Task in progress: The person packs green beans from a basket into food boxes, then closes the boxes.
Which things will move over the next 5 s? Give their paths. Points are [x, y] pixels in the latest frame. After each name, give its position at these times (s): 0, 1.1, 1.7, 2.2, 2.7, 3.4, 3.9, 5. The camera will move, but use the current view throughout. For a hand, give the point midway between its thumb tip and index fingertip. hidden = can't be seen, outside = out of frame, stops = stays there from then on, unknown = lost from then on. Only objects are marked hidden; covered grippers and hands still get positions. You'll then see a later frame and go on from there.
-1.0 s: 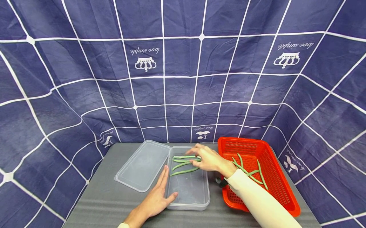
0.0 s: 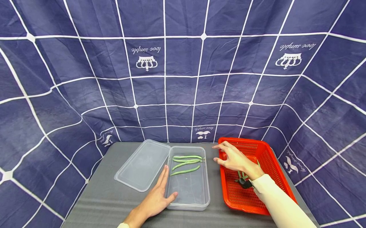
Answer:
green bean: [246, 172] [246, 172] [243, 169] [242, 167] [240, 161] [236, 153] [230, 151] [213, 149]
right hand: [212, 155] [238, 169] [241, 170] [241, 166] [238, 161] [234, 153] [227, 151] [211, 149]

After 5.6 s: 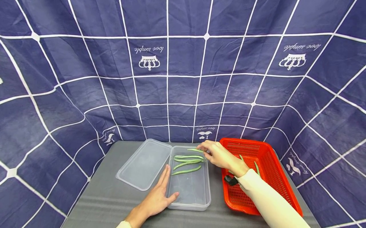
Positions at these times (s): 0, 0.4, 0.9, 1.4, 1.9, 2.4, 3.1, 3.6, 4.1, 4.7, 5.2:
green bean: [201, 151] [193, 154] [186, 157] [185, 159] [183, 160] [187, 160] stops
right hand: [199, 152] [190, 155] [183, 158] [181, 161] [180, 163] [186, 159] [210, 154] [228, 154] [237, 168] [244, 181] [245, 180]

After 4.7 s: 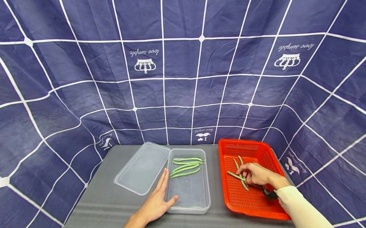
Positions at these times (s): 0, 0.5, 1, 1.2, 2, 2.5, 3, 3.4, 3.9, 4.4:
green bean: [242, 179] [244, 179] [243, 175] [242, 172] [237, 164] [228, 160] [218, 161] [213, 162] [205, 163] [197, 164]
right hand: [243, 182] [245, 181] [243, 177] [244, 176] [238, 167] [230, 164] [220, 164] [215, 164] [206, 166] [198, 166]

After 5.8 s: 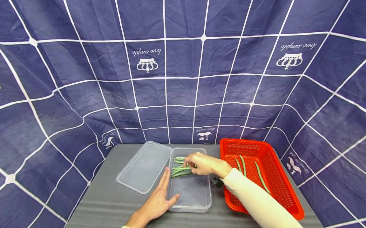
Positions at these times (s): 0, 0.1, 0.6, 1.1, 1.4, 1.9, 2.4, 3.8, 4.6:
right hand: [187, 170] [186, 171] [186, 171] [186, 171] [188, 169] [194, 165] [203, 160] [229, 160] [237, 168]

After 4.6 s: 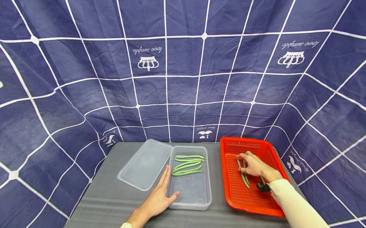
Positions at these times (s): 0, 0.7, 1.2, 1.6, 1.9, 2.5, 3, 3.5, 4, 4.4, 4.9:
green bean: [242, 174] [241, 172] [240, 173] [239, 171] [238, 168] [235, 161] [233, 160] [230, 158] [226, 160] [223, 160] [220, 160]
right hand: [237, 167] [237, 172] [238, 171] [237, 169] [237, 165] [233, 159] [229, 157] [225, 157] [222, 158] [220, 160] [216, 161]

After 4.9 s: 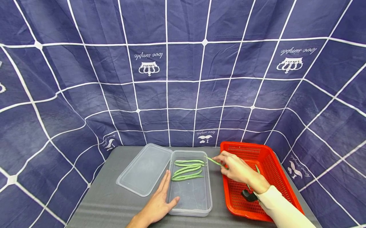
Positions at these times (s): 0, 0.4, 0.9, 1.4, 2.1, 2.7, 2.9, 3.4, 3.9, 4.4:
green bean: [221, 165] [216, 166] [210, 166] [204, 168] [197, 170] [193, 172] [192, 172] [190, 174] stops
right hand: [217, 166] [213, 167] [209, 168] [204, 170] [197, 172] [192, 174] [190, 175] [188, 177] [185, 179] [184, 178]

